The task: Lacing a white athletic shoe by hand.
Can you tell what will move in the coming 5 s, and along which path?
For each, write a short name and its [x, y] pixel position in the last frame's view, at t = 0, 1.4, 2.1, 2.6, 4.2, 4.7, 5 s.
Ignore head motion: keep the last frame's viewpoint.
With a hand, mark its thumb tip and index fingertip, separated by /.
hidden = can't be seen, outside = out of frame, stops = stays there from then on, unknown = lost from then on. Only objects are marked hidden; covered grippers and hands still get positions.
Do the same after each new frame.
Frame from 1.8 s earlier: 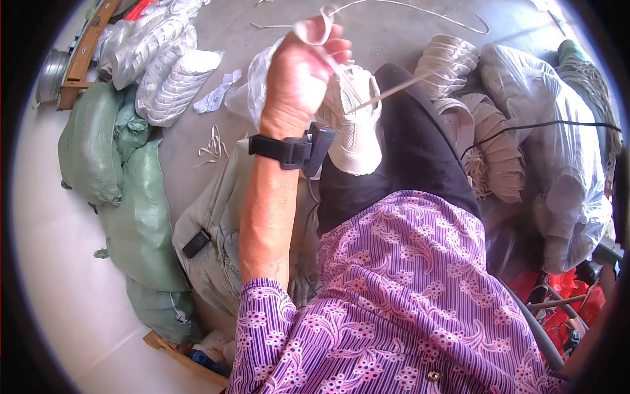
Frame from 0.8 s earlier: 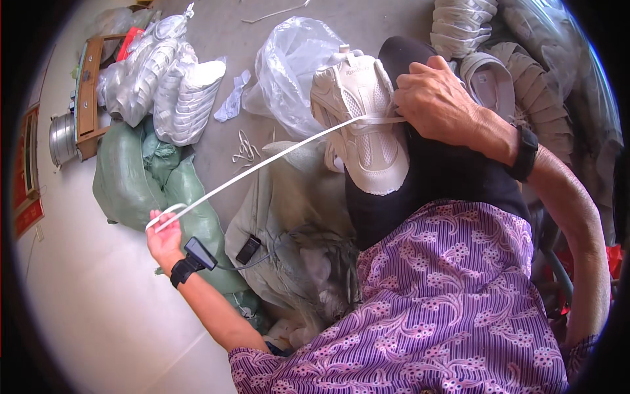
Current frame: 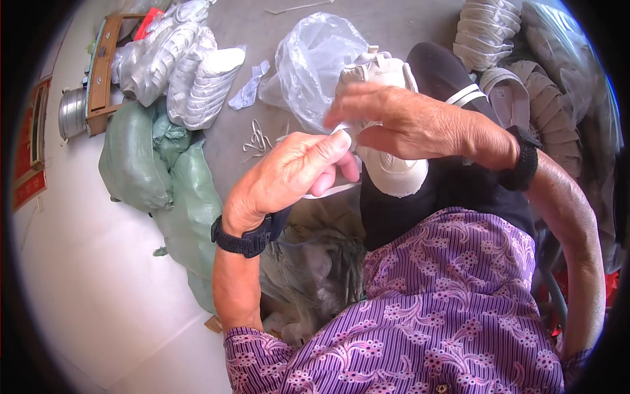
white flat shoelace: [345, 128] [377, 121] [375, 123] [367, 115] [376, 119] [382, 121] [388, 120]
left hand: [345, 133]/[348, 179] [352, 138]/[353, 149] [341, 148]/[345, 156] [195, 132]/[198, 123] [362, 116]/[361, 120] [367, 113]/[363, 119] [365, 114]/[367, 123]
right hand: [360, 129]/[329, 104] [398, 114]/[393, 110] [408, 115]/[402, 106] [412, 113]/[409, 108] [401, 111]/[399, 107] [402, 109]/[398, 107] [397, 98]/[392, 93]

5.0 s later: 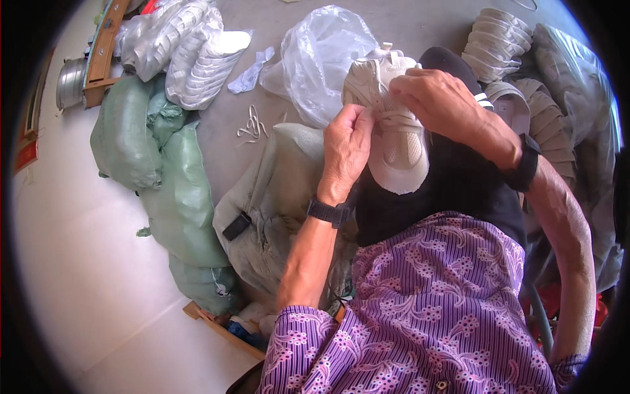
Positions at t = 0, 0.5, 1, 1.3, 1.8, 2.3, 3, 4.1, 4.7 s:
white flat shoelace: [394, 117] [392, 123] [382, 121] [380, 121] [397, 117] [382, 116] [393, 108] [391, 121] [396, 124]
left hand: [371, 109]/[371, 118] [374, 112]/[376, 126] [374, 113]/[374, 126] [364, 117]/[367, 128] [374, 118]/[375, 125] [206, 130]/[211, 106] [303, 87]/[311, 71] [356, 108]/[359, 110] [381, 106]/[380, 118]
right hand: [405, 97]/[401, 91] [390, 101]/[385, 105] [388, 105]/[389, 108] [387, 106]/[387, 108] [431, 67]/[430, 66] [398, 96]/[388, 86] [494, 57]/[491, 49] [450, 87]/[450, 85] [512, 55]/[512, 51]

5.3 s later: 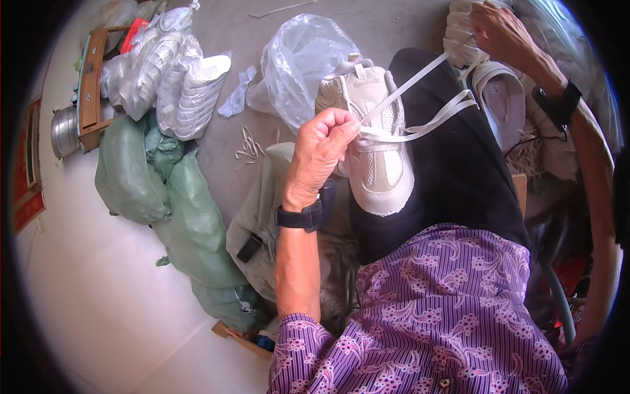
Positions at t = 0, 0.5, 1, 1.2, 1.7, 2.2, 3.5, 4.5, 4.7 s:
white flat shoelace: [376, 133] [378, 132] [375, 129] [380, 121] [396, 94] [389, 91] [410, 118] [420, 106] [379, 124]
left hand: [360, 126]/[362, 132] [347, 117]/[347, 117] [354, 113]/[357, 117] [367, 112]/[371, 115] [395, 116]/[397, 125] [387, 120]/[382, 122] [408, 137]/[409, 130] [412, 111]/[409, 109] [357, 101]/[358, 100]
right hand: [482, 32]/[484, 28] [436, 73]/[440, 67] [404, 123]/[406, 120] [408, 123]/[409, 118] [415, 127]/[413, 122] [409, 123]/[396, 106] [399, 23]/[398, 33] [478, 75]/[472, 69] [471, 81]/[464, 73]

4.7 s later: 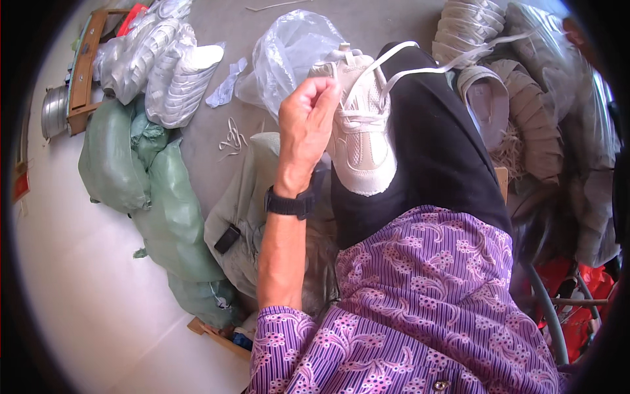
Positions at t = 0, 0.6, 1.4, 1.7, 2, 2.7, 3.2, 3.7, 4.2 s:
white flat shoelace: [364, 115] [364, 104] [382, 94] [359, 117] [363, 115] [358, 107] [362, 108] [368, 110] [359, 113]
left hand: [344, 88]/[345, 88] [366, 122]/[364, 110] [374, 98]/[374, 94] [330, 71]/[335, 74] [377, 91]/[374, 82] [320, 97]/[329, 98] [201, 126]/[207, 124] [118, 233]/[125, 244] [136, 255]/[140, 250]
right hand: [456, 78]/[450, 70] [385, 111]/[376, 106] [396, 69]/[395, 62] [371, 71]/[366, 61] [384, 81]/[381, 79] [464, 59]/[454, 55] [598, 115]/[591, 96] unknown

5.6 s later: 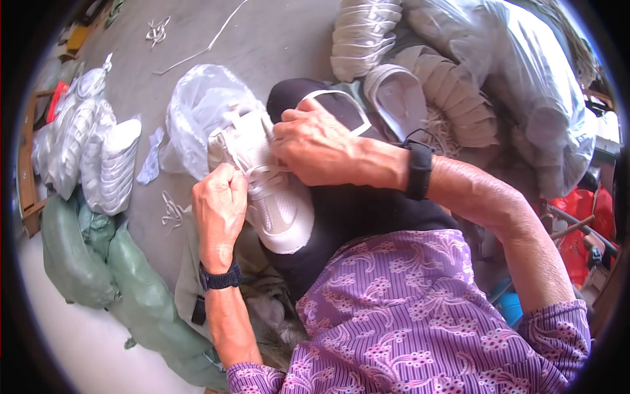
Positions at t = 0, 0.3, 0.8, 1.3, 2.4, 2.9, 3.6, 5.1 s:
white athletic shoe: [264, 179] [262, 183] [276, 181] [278, 176] [268, 173] [268, 178] [274, 176] [278, 173]
white flat shoelace: [262, 172] [258, 177] [270, 181] [273, 180] [285, 145] [288, 160] [269, 158] [267, 165]
left hand: [239, 170]/[234, 183] [228, 178]/[237, 188] [241, 177]/[250, 184] [242, 173]/[250, 184] [276, 152]/[275, 156] [268, 161]/[263, 158] [127, 213]/[128, 212] [247, 173]/[243, 162]
right hand: [291, 161]/[295, 157] [264, 147]/[263, 140] [253, 165]/[250, 167] [256, 159]/[254, 157] [301, 148]/[299, 144] [270, 132]/[267, 129] [455, 40]/[458, 38] [307, 142]/[305, 131]

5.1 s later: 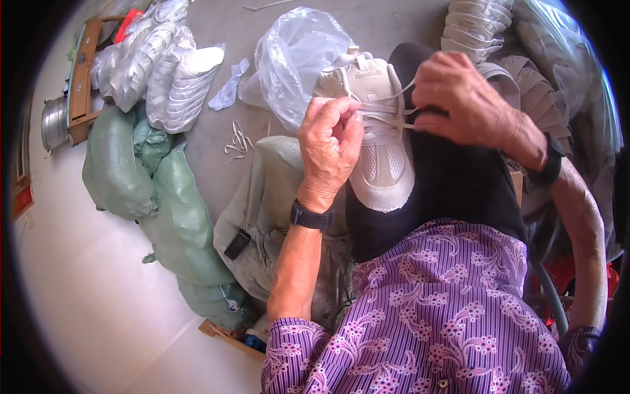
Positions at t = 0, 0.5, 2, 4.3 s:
white flat shoelace: [380, 115] [382, 110] [387, 89] [368, 106]
left hand: [356, 116]/[357, 105] [358, 113]/[357, 102] [406, 104]/[395, 109] [296, 98]/[308, 96]
right hand: [426, 107]/[427, 96] [421, 111]/[425, 102] [325, 34]/[329, 37] [579, 89]/[571, 68]

